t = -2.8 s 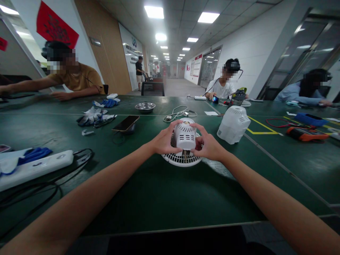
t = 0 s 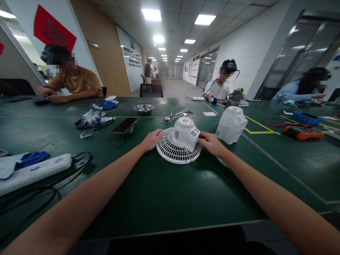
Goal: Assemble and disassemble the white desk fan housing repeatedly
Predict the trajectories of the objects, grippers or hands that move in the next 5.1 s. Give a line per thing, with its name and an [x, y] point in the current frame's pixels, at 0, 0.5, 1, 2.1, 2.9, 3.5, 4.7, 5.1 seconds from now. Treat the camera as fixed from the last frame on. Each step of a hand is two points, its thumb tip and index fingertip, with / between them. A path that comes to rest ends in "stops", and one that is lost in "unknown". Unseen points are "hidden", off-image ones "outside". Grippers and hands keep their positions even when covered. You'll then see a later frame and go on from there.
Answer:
right hand: [198, 139]/[195, 139] [198, 140]/[195, 139] [197, 140]/[197, 139] [190, 145]/[194, 124] stops

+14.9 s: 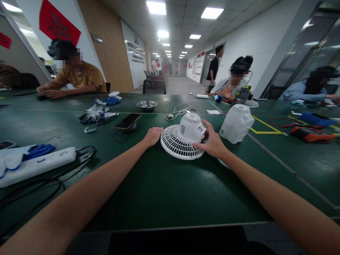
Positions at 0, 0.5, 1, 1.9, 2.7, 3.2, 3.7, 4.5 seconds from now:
white round fan grille with motor: [182, 142] [183, 128] [182, 133] [172, 128] stops
white vented motor cover: [192, 127] [195, 135] [196, 136] [210, 133] [210, 133] hidden hidden hidden
stack of white motor covers: [236, 124] [236, 124] [236, 124] [234, 121] [216, 118] [235, 118] [238, 119] [233, 127]
left hand: [163, 127]/[161, 136] [168, 125]/[169, 124] [170, 128]/[168, 130] [163, 127]/[161, 127] stops
right hand: [194, 144]/[202, 120] [203, 130]/[190, 133] [201, 130]/[200, 125] [228, 128]/[242, 122] [211, 127]/[222, 122] [231, 125]/[243, 120] [239, 119]/[251, 112] [239, 118]/[259, 107]

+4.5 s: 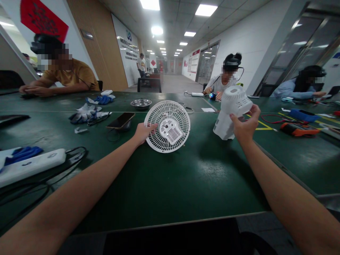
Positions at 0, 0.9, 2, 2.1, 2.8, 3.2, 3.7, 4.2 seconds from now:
white round fan grille with motor: [167, 126] [167, 127] [167, 127] [167, 127] [171, 128] [178, 126] [169, 145] [170, 144]
white vented motor cover: [237, 101] [197, 132] [196, 130] stops
left hand: [157, 125]/[156, 125] [157, 125]/[156, 125] [158, 124]/[156, 125] [157, 124]/[156, 125] [157, 121]/[154, 124] [147, 116]/[158, 130] [159, 128]/[163, 129] [160, 127]/[162, 129]
right hand: [231, 115]/[250, 104] [216, 120]/[225, 113] [195, 138]/[198, 121] [196, 137]/[200, 121] [184, 133]/[179, 134] [193, 127]/[195, 122] [180, 144]/[183, 128] [197, 135]/[203, 120]

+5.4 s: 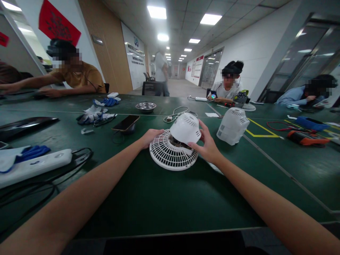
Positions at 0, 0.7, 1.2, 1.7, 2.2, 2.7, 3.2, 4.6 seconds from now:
white round fan grille with motor: [174, 149] [174, 150] [175, 155] [175, 155] [175, 155] [181, 154] [181, 154] [178, 141]
white vented motor cover: [186, 129] [183, 134] [185, 136] [185, 136] [184, 137] [186, 135] [185, 138] [196, 127]
left hand: [164, 131]/[165, 133] [172, 135]/[176, 128] [178, 148]/[181, 133] unknown
right hand: [190, 143]/[198, 120] [188, 145]/[191, 123] [187, 148]/[191, 127] [186, 148]/[190, 127] [186, 148]/[190, 125] [191, 151]/[192, 124] [191, 153]/[190, 127] [194, 140]/[206, 119]

